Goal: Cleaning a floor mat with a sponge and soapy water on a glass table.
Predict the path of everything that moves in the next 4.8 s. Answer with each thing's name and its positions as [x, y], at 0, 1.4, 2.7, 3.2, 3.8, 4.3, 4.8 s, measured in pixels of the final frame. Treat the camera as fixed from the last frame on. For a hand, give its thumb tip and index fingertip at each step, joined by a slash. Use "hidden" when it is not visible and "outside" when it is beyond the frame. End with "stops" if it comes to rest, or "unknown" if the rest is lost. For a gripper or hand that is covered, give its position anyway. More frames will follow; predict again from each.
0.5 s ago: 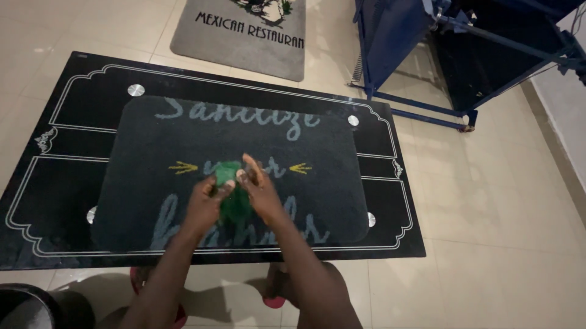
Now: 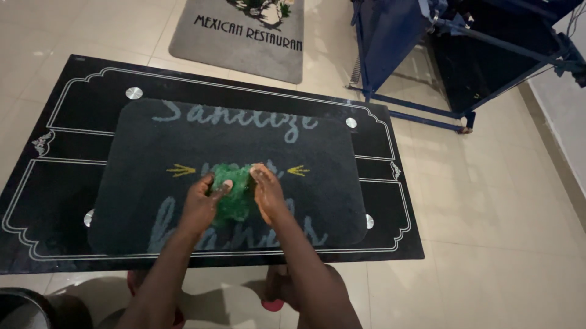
green mesh sponge: [233, 190] [246, 189] [240, 189] [241, 179] [246, 182] [257, 192] [252, 184]
left hand: [230, 183]/[232, 178] [237, 178]/[242, 177] [230, 180]/[219, 170] [223, 178]/[235, 177] [246, 183]/[246, 178] [258, 199]/[259, 196] [246, 182]/[238, 179]
right hand: [254, 170]/[249, 170] [269, 166]/[263, 168] [243, 177]/[240, 181] [250, 174]/[246, 172] [258, 172]/[260, 159] [257, 175]/[263, 157] [261, 175]/[260, 171]

